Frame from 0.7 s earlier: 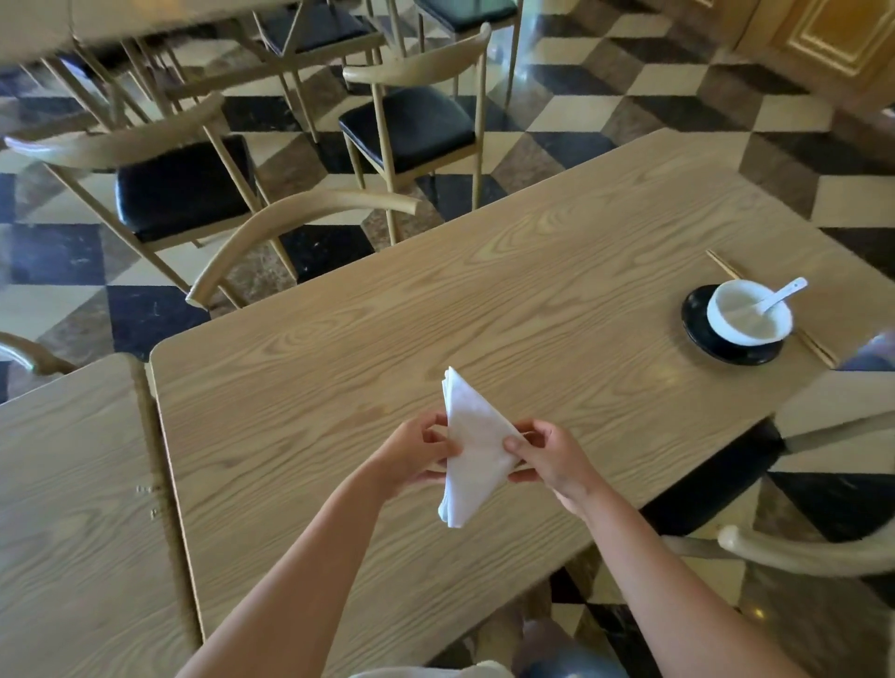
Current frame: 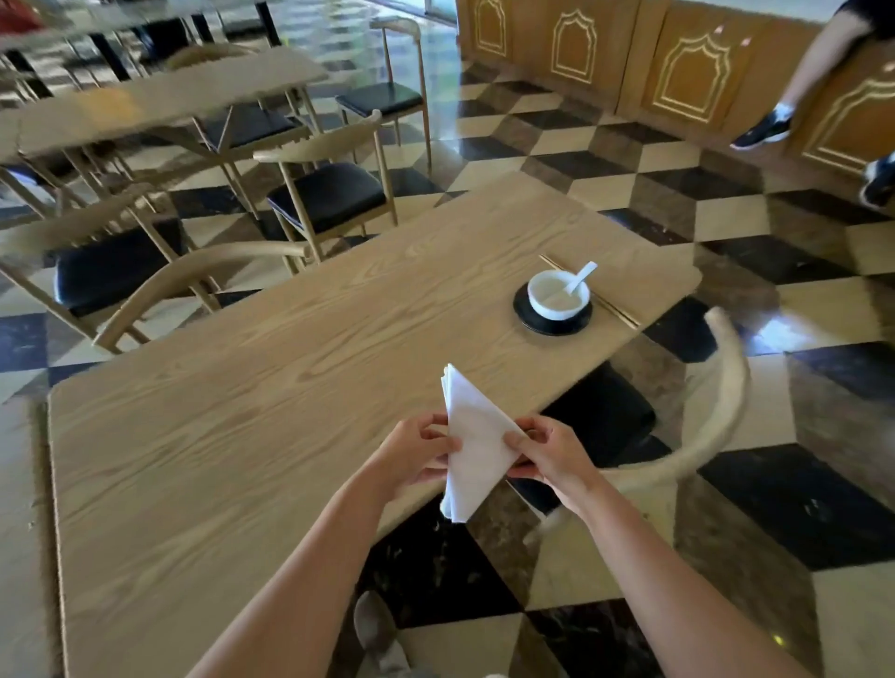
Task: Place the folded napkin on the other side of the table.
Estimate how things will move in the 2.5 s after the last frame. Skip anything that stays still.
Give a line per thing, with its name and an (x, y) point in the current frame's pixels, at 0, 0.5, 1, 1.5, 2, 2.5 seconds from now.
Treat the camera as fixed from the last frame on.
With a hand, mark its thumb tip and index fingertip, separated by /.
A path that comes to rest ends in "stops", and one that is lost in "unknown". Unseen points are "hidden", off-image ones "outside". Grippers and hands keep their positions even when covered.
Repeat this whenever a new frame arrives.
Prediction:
white folded triangular napkin: (477, 442) (633, 417) (693, 288) (651, 251) (629, 267) (624, 274)
left hand: (462, 444)/(462, 427) (618, 413)/(616, 398) (681, 287)/(676, 284) (668, 262)/(641, 250) (639, 276)/(619, 265) (654, 286)/(613, 251)
right hand: (502, 433)/(502, 431) (664, 402)/(658, 399) (726, 274)/(716, 274) (664, 239)/(657, 242) (640, 259)/(631, 254) (638, 285)/(616, 267)

